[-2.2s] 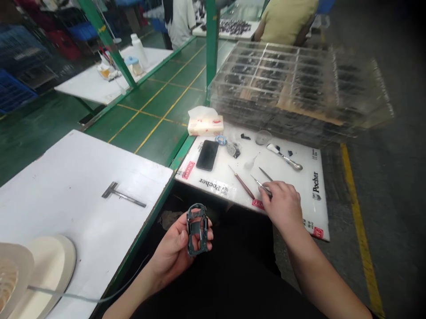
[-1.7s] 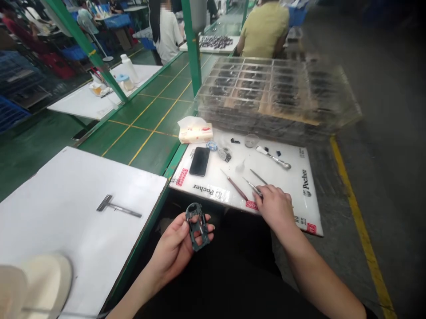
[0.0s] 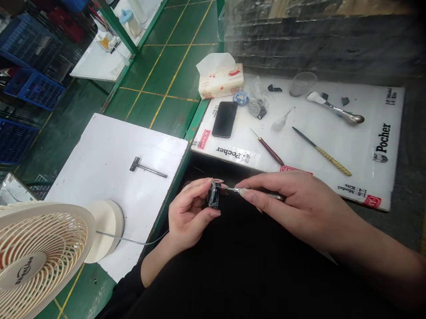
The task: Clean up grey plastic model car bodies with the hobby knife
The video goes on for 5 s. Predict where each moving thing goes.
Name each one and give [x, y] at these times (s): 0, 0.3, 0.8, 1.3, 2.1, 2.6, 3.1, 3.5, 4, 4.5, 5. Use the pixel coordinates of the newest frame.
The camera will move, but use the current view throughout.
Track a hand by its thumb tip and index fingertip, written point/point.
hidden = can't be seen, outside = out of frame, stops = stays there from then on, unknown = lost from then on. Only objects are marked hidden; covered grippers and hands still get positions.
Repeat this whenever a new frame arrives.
grey plastic model car body: [214, 195] [217, 193] [217, 191] [220, 190] [250, 183] [233, 165] [244, 166] [252, 157] [254, 155] [242, 148] [243, 142]
silver-handled hobby knife: [245, 191] [243, 186] [235, 183] [241, 182] [270, 176] [302, 154] [305, 156] stops
small dark plastic car part: hidden hidden hidden hidden hidden hidden hidden hidden hidden [270, 156] [283, 175]
left hand: [221, 214]/[213, 185] [216, 202]/[216, 182] [216, 199]/[213, 179] [222, 200]/[218, 179] [254, 191]/[251, 170] [239, 159]/[239, 159] [253, 161]/[253, 159] [262, 154]/[259, 148] [265, 152]/[262, 148] [246, 147]/[244, 142] [253, 153]/[252, 143]
right hand: [243, 191]/[232, 195] [246, 191]/[236, 192] [246, 184]/[234, 177] [252, 185]/[240, 176] [281, 180]/[269, 174] [301, 155]/[295, 152] [272, 161]/[269, 156] [263, 161]/[256, 163] [260, 161]/[254, 155] [269, 157]/[266, 153] [288, 175]/[276, 170]

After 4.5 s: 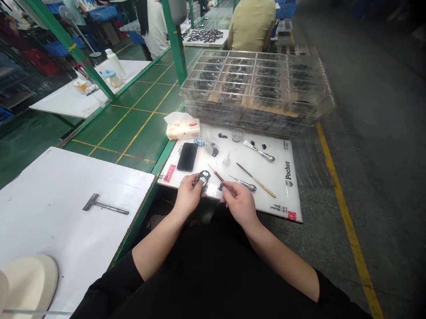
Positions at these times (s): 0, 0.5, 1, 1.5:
grey plastic model car body: [202, 181] [200, 176] [191, 180] [191, 180]
small dark plastic car part: [221, 187] [226, 202] [195, 212] [192, 221]
left hand: [204, 180]/[203, 175] [206, 186]/[206, 178] [196, 215]/[194, 213] [187, 220]/[190, 218]
right hand: [219, 188]/[219, 185] [227, 202]/[223, 199] [198, 216]/[195, 215] [195, 225]/[194, 217]

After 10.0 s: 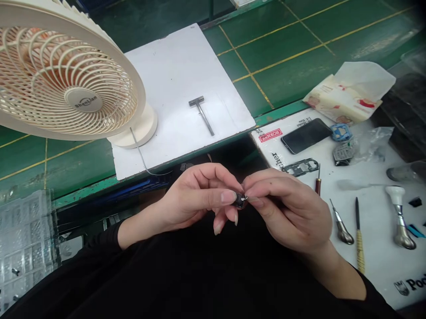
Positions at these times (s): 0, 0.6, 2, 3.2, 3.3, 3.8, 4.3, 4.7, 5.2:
small dark plastic car part: [240, 200] [242, 205] [230, 195] [245, 189] [249, 190] [256, 194] [289, 205] [295, 201] [299, 203]
left hand: [243, 196]/[238, 194] [239, 199]/[242, 198] [225, 189]/[231, 192] [242, 190]/[240, 185] [246, 193]/[242, 186] [260, 199]/[253, 190] [305, 212]/[282, 206] [309, 205]/[288, 201] [314, 206]/[291, 200]
right hand: [247, 195]/[246, 200] [249, 198]/[249, 205] [239, 194]/[237, 198] [260, 194]/[258, 189] [257, 195]/[256, 192] [264, 199]/[260, 199] [351, 230]/[344, 225] [336, 220]/[335, 217] [350, 227]/[352, 231]

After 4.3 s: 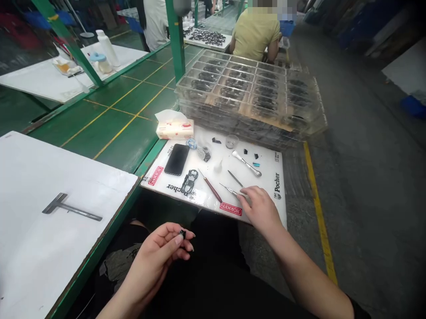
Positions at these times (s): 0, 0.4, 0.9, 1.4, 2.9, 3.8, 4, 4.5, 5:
small dark plastic car part: [182, 234] [185, 225] [190, 222] [178, 219] [86, 261] [85, 271] [90, 272] [98, 273] [106, 265]
red-handled flat file: [211, 187] [211, 187] [211, 187] [207, 182] [120, 270] [126, 273] [123, 278] [141, 268] [135, 272]
left hand: [188, 233]/[185, 234] [188, 223]/[187, 225] [192, 220]/[192, 220] [180, 215]/[179, 213] [79, 271]/[84, 259] [88, 278]/[73, 275] [89, 280]/[76, 277] [95, 281]/[86, 275] [105, 272]/[94, 268]
right hand: [240, 195]/[239, 193] [235, 193]/[235, 191] [244, 189]/[247, 189] [212, 190]/[212, 191] [172, 265]/[131, 265] [187, 260]/[134, 269] [182, 261]/[126, 272] [184, 257]/[150, 258] [189, 263]/[142, 268]

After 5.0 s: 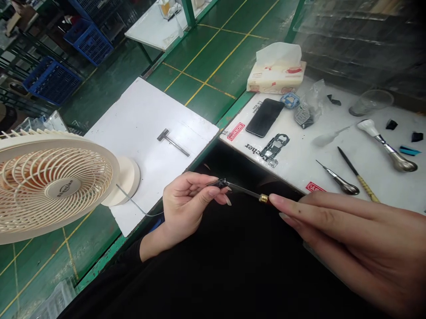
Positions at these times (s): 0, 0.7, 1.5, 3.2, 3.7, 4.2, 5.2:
small dark plastic car part: [220, 183] [222, 190] [223, 190] [205, 219] [198, 221] [198, 223] [207, 211]
red-handled flat file: [264, 198] [265, 204] [263, 207] hidden [252, 233] [253, 234] [253, 226]
left hand: [216, 188]/[215, 180] [220, 193]/[219, 187] [225, 195]/[225, 185] [210, 235]/[216, 210] [205, 237]/[206, 217] [209, 246]/[206, 221] [218, 230]/[213, 206]
right hand: [300, 219]/[271, 199] [294, 216]/[269, 196] [293, 229]/[269, 207] unknown

